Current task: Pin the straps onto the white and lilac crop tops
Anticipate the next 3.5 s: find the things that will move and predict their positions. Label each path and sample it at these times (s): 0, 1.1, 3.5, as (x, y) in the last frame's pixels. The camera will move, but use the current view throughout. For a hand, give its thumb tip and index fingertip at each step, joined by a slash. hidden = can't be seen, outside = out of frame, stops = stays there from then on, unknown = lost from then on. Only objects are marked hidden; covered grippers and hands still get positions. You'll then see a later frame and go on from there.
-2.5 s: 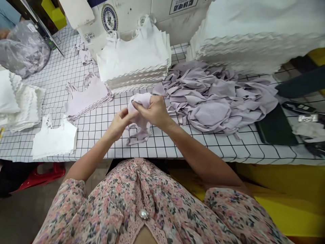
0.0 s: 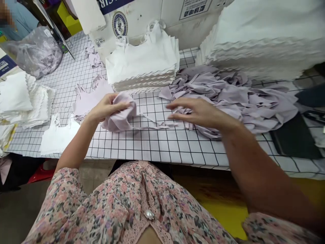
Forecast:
lilac crop top: (121, 114) (135, 116) (138, 82)
left hand: (133, 107)/(127, 107) (124, 103)/(124, 107) (94, 64)/(88, 70)
right hand: (164, 117)/(163, 108) (152, 119)/(151, 109) (173, 64)/(189, 56)

